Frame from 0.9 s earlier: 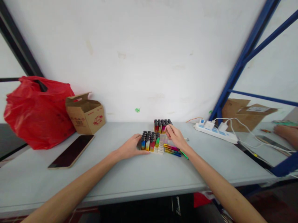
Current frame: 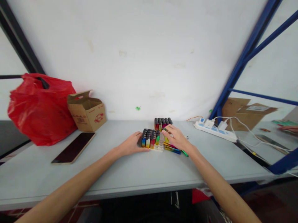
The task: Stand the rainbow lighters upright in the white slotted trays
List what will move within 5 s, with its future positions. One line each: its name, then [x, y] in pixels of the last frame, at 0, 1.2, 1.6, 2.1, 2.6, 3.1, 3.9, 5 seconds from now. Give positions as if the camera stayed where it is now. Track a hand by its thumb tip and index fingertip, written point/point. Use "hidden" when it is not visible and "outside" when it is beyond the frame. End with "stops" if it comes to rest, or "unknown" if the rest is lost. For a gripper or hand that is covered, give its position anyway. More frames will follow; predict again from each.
blue and yellow lighter: [173, 150] [173, 150] [172, 148] [174, 128] [169, 134] [167, 142] [160, 143] [157, 140]
right hand: [162, 131]/[166, 136] [168, 138]/[172, 142] [175, 149]/[174, 147] [171, 126]/[172, 126] [167, 126]/[168, 136] [166, 135]/[163, 140] [157, 148]/[160, 148] [185, 136]/[184, 134]

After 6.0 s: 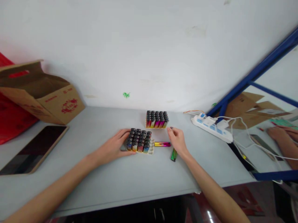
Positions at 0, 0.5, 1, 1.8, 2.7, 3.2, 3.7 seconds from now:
yellow and silver lighter: [171, 131] [158, 135] [154, 137] [153, 136] [150, 134] stops
magenta and yellow lighter: [162, 144] [162, 144] [162, 144] [162, 144] [174, 123] [168, 127] [167, 131]
right hand: [167, 127]/[172, 137] [158, 129]/[160, 136] [153, 136]/[156, 140] [154, 141]/[155, 137] [174, 118]/[172, 120] [164, 124]/[167, 132] [161, 130]/[165, 137]

